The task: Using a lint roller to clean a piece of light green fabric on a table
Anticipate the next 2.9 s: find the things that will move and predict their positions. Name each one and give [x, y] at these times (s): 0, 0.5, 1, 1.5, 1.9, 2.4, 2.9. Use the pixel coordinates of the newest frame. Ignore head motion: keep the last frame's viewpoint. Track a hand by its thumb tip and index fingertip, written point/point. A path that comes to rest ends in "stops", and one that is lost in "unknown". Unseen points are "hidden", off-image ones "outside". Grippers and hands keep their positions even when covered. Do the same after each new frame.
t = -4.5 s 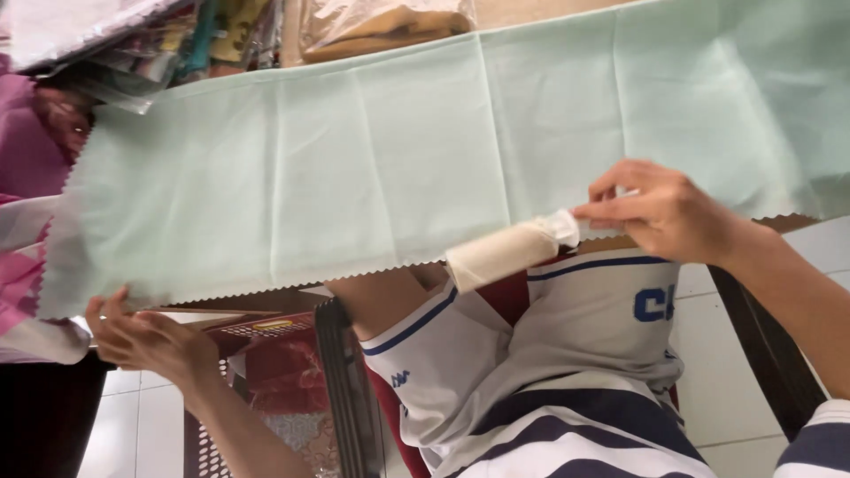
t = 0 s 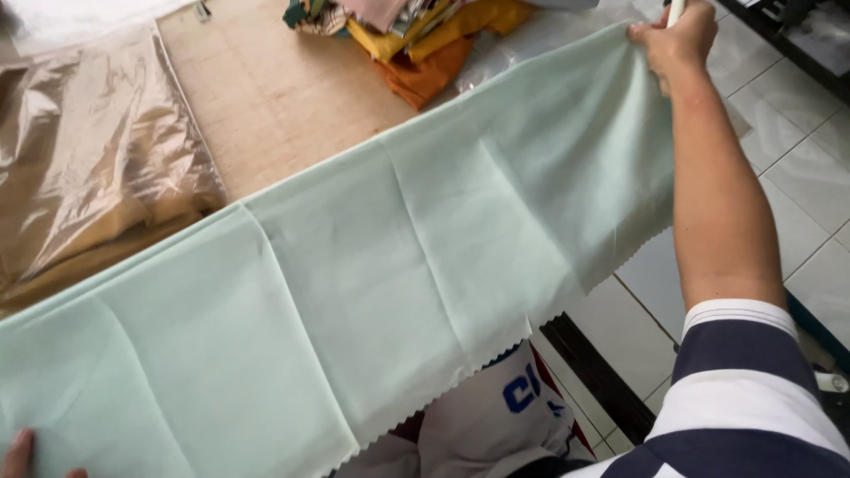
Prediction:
white-handled lint roller: [676, 9] outside outside outside outside hidden hidden
light green fabric: [319, 312] [318, 315] [318, 315] [316, 300] [318, 280] [332, 295] [319, 307]
right hand: [628, 28]/[659, 23] outside outside [492, 69]/[497, 58] [498, 36]/[543, 41] unknown

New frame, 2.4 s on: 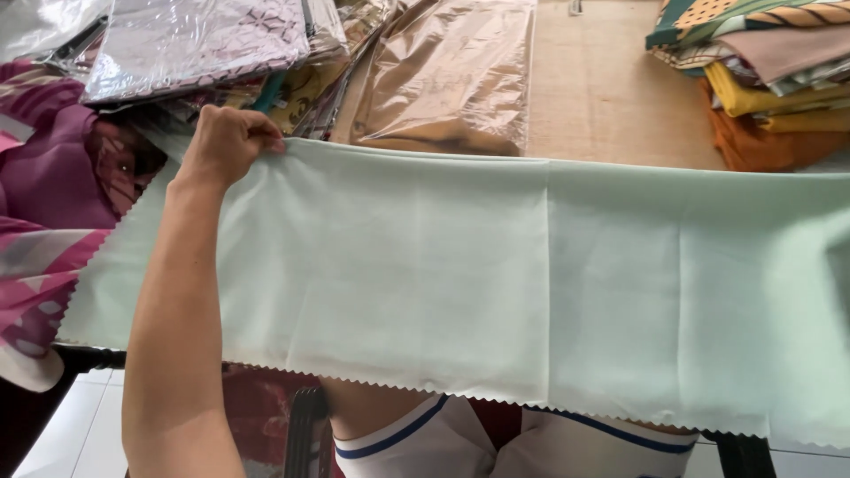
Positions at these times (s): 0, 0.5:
left hand: [281, 140]/[280, 137] [308, 129]/[301, 123]

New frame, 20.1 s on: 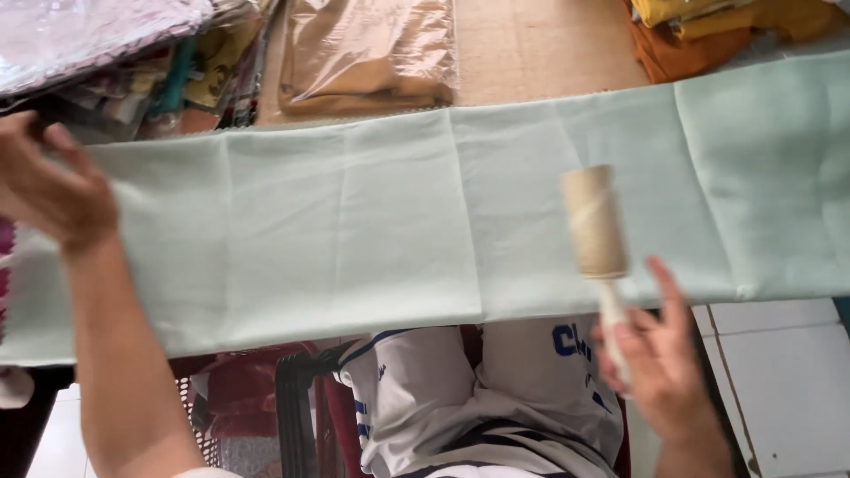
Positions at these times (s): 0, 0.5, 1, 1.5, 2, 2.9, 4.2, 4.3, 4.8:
white-handled lint roller: [600, 255] [431, 168] [428, 149] [84, 189] [252, 212] [366, 236] [64, 337] [153, 299] [32, 310]
right hand: [622, 326]/[658, 259] [478, 216]/[492, 143] [549, 91]/[550, 68] [539, 92]/[543, 64] [543, 95]/[547, 67] [548, 115]/[512, 89] [529, 114]/[514, 86] stops

